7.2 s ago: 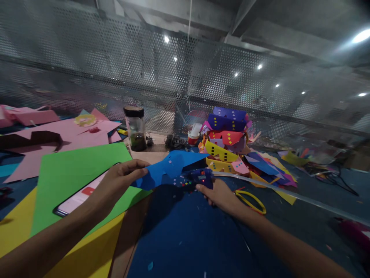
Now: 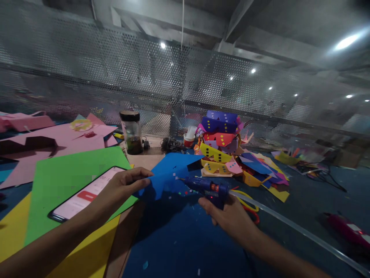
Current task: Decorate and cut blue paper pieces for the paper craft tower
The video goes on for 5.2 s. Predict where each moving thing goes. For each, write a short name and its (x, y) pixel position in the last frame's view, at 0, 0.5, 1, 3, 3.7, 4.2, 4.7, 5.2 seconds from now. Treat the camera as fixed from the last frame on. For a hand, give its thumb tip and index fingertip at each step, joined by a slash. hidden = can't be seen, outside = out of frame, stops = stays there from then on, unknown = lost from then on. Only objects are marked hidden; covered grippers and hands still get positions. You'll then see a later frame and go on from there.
blue paper cutout with dots: (164, 184) (164, 184) (164, 184) (163, 181) (163, 181) (163, 181) (163, 180) (156, 171)
left hand: (155, 180)/(153, 180) (155, 182)/(153, 180) (154, 181)/(153, 181) (154, 180)/(152, 180) (153, 179)/(152, 180) (153, 179)/(152, 180) (152, 179)/(151, 180) (145, 171)/(146, 171)

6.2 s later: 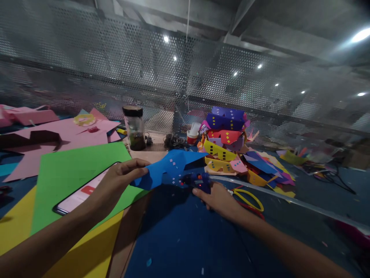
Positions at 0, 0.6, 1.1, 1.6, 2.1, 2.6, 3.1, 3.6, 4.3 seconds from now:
blue paper cutout with dots: (161, 171) (160, 170) (160, 170) (160, 169) (166, 176) (167, 180) stops
blue hot glue gun: (197, 180) (192, 178) (193, 177) (208, 187) (210, 190) (212, 193) stops
left hand: (151, 170)/(151, 170) (151, 169)/(152, 169) (150, 168)/(151, 168) (151, 168)/(150, 169) (157, 175)/(156, 177) (158, 177)/(156, 177) stops
right hand: (194, 189)/(197, 193) (188, 186)/(191, 190) (189, 187)/(192, 191) (203, 197)/(211, 208) unknown

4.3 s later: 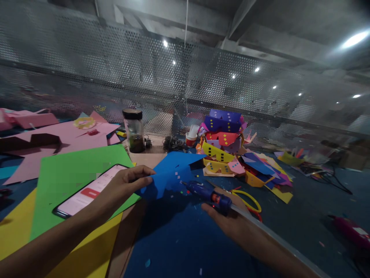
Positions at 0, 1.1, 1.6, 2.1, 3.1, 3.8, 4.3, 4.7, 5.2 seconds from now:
blue paper cutout with dots: (166, 181) (167, 185) (167, 185) (167, 184) (167, 185) (169, 179) (171, 185) (174, 179) (176, 178)
blue hot glue gun: (210, 195) (209, 194) (209, 194) (210, 196) (209, 196) (219, 189) (207, 201) (202, 208) (193, 202)
left hand: (156, 180)/(155, 179) (157, 180)/(156, 181) (157, 180)/(156, 181) (157, 180)/(157, 180) (157, 180)/(157, 180) (158, 179)/(160, 175) (159, 184)/(160, 179) (159, 185)/(162, 175) (161, 187)/(161, 178)
right hand: (205, 204)/(209, 208) (204, 204)/(206, 205) (204, 204)/(205, 204) (204, 204)/(205, 206) (203, 205)/(206, 207) (210, 198)/(212, 200) (200, 211)/(204, 214) (197, 217)/(205, 223) (189, 213)/(194, 215)

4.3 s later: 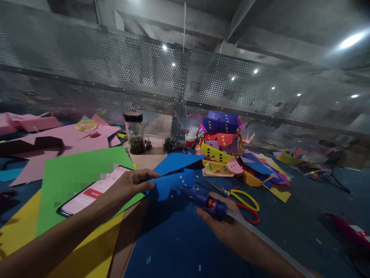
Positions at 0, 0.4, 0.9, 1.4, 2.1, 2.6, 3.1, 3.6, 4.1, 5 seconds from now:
blue paper cutout with dots: (171, 185) (173, 179) (176, 178) (177, 182) stops
blue hot glue gun: (206, 200) (200, 206) (192, 201) stops
left hand: (159, 184)/(160, 179) (159, 185)/(162, 175) (161, 186)/(161, 178) (162, 187)/(160, 180) (162, 189)/(156, 186) stops
right hand: (199, 209)/(203, 213) (196, 215)/(204, 221) (188, 211)/(193, 213) (186, 209)/(194, 214) (186, 209)/(193, 214) (186, 209)/(195, 214) (184, 209)/(196, 216) (185, 208)/(196, 215) (186, 208)/(196, 215) (190, 209)/(198, 215)

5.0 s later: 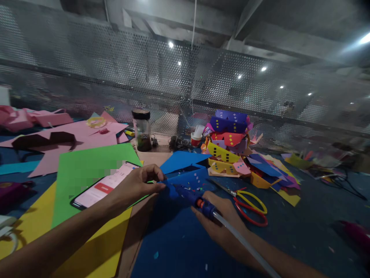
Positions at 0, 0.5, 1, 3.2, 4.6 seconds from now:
blue paper cutout with dots: (184, 181) (184, 180) (178, 170) (180, 172) (183, 176)
blue hot glue gun: (196, 200) (197, 200) hidden (205, 189) (199, 194)
left hand: (168, 186)/(162, 182) (169, 186)/(162, 181) (165, 176)/(158, 171) (167, 181)/(163, 173) (169, 185)/(165, 177)

